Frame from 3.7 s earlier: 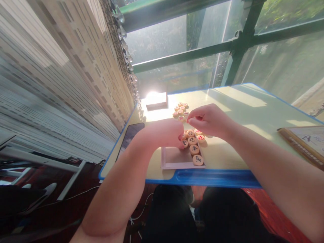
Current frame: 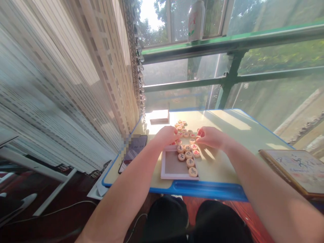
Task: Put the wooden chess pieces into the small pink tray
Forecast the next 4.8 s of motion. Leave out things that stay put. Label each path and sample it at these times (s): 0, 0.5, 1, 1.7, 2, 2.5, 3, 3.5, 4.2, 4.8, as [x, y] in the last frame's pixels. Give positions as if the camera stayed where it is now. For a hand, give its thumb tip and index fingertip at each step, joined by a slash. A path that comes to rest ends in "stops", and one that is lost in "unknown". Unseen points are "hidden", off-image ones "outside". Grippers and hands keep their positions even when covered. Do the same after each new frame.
left hand: [180, 137]/[177, 138] [179, 136]/[177, 135] [172, 124]/[173, 119] [179, 131]/[180, 128] [180, 133]/[182, 130] [181, 133]/[183, 131] [180, 133]/[184, 131] [180, 134]/[184, 132] [182, 129]/[184, 127] [174, 121]/[171, 119]
right hand: [198, 141]/[198, 139] [192, 132]/[190, 131] [195, 129]/[191, 122] [183, 153]/[179, 148] [183, 157]/[177, 153] [185, 159]/[179, 158] [184, 158]/[179, 159] [184, 157]/[181, 158] [184, 152]/[182, 153] [200, 130]/[199, 127]

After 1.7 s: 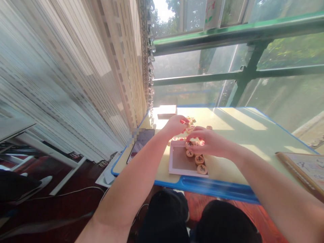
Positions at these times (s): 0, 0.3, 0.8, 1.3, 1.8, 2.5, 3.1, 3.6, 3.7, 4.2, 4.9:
left hand: [187, 127]/[189, 124] [187, 129]/[190, 126] [189, 128]/[191, 126] [188, 129]/[192, 127] [188, 129]/[192, 127] [190, 124]/[192, 122] [183, 116]/[180, 114] [194, 131]/[193, 126] [193, 132]/[193, 129] [191, 132]/[192, 126] [194, 130]/[194, 127]
right hand: [191, 148]/[187, 144] [191, 153]/[185, 149] [193, 155]/[186, 154] [192, 154]/[186, 155] [192, 153]/[188, 154] [192, 148]/[189, 149] [209, 127]/[207, 123] [199, 136]/[200, 136] [198, 136]/[201, 138] [198, 136]/[205, 140] [196, 133]/[195, 131]

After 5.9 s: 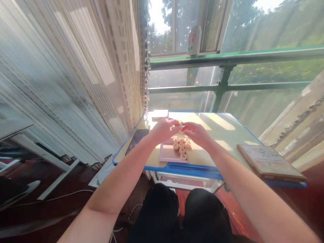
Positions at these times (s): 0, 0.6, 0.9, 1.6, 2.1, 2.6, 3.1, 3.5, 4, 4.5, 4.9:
round wooden chess piece with black character: [180, 128] [170, 144] [170, 148] [172, 152] [174, 152] [175, 151] stops
left hand: [179, 128]/[180, 127] [168, 146]/[171, 142] [171, 153]/[172, 149] [173, 155]/[172, 150] [169, 155]/[170, 154] [172, 152]/[172, 152] [173, 152]/[173, 153] [173, 153]/[173, 153] [173, 153]/[174, 154] [172, 149]/[171, 147] [175, 151]/[176, 146]
right hand: [185, 132]/[181, 126] [188, 142]/[186, 140] [189, 142]/[186, 140] [187, 142]/[186, 140] [189, 142]/[187, 140] [187, 141]/[187, 141] [191, 140]/[187, 138] [188, 139]/[186, 136] [189, 139]/[187, 137] [186, 140]/[186, 136] [187, 140]/[186, 140]

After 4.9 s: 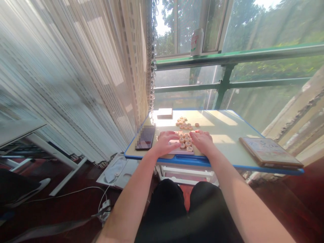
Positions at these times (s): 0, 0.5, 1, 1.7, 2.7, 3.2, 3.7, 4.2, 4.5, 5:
left hand: [180, 145]/[181, 140] [181, 147]/[181, 141] [182, 147]/[181, 141] [179, 141]/[178, 136] [180, 143]/[181, 138] [180, 145]/[180, 140] [181, 148]/[180, 144] [181, 148]/[179, 143] [180, 148]/[176, 146] [181, 148]/[179, 147]
right hand: [190, 135]/[190, 136] [192, 134]/[189, 140] [194, 133]/[190, 137] [196, 130]/[198, 129] [182, 142]/[192, 137] [185, 139]/[191, 138] [192, 132]/[197, 135] stops

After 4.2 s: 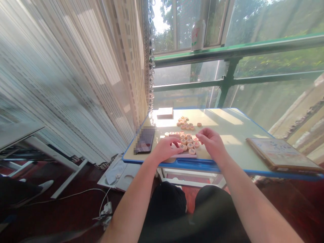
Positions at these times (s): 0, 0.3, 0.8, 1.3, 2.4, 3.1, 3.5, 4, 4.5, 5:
left hand: [183, 150]/[181, 145] [183, 151]/[178, 149] [183, 151]/[181, 150] [183, 149]/[181, 148] [183, 149]/[180, 150] [177, 142]/[177, 147] [175, 139]/[175, 146] [186, 120]/[184, 124] [187, 121]/[186, 121] [188, 123]/[188, 120]
right hand: [196, 135]/[200, 137] [196, 135]/[200, 138] [196, 135]/[200, 138] [196, 136]/[200, 138] [195, 136]/[199, 139] [194, 128]/[195, 129] [190, 121]/[189, 117] [191, 125]/[189, 125] [189, 119]/[189, 119] [190, 118]/[192, 118]

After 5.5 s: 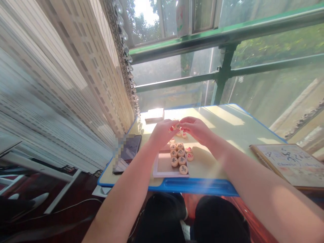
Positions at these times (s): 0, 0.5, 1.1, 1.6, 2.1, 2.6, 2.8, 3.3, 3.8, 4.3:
round wooden chess piece with black character: [178, 126] [176, 125] [173, 125] [164, 162] [168, 169] [169, 172] stops
left hand: [178, 130]/[180, 123] [176, 128]/[178, 121] [173, 128]/[173, 126] [164, 167]/[167, 163] [164, 167]/[169, 167] [159, 169]/[168, 169] [159, 168]/[167, 169] [162, 166]/[164, 170] [164, 171]/[165, 175] [164, 171]/[167, 177]
right hand: [179, 126]/[180, 124] [177, 124]/[177, 124] [181, 126]/[181, 130] [182, 131]/[183, 136] [182, 131]/[181, 134] [182, 131]/[181, 134] [183, 131]/[182, 133] [184, 138]/[184, 139] [189, 152]/[193, 162] [187, 155]/[190, 162]

